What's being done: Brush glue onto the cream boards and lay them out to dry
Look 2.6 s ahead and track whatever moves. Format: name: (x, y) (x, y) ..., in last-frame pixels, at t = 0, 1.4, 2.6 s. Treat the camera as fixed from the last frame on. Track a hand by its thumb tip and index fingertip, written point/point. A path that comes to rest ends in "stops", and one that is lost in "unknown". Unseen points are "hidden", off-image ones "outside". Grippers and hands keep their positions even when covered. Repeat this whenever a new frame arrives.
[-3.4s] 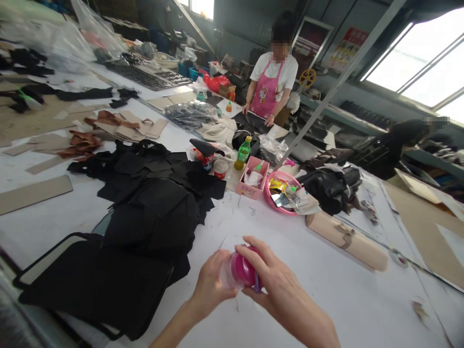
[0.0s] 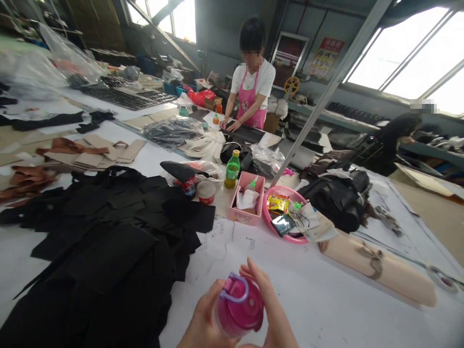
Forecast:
clear water bottle with pink lid: (238, 307) (225, 182) (226, 193)
left hand: (244, 331)/(239, 296) (236, 189)/(227, 183) (231, 204)/(222, 191)
right hand: (227, 342)/(246, 265) (255, 286)/(252, 282) (252, 286)/(250, 284)

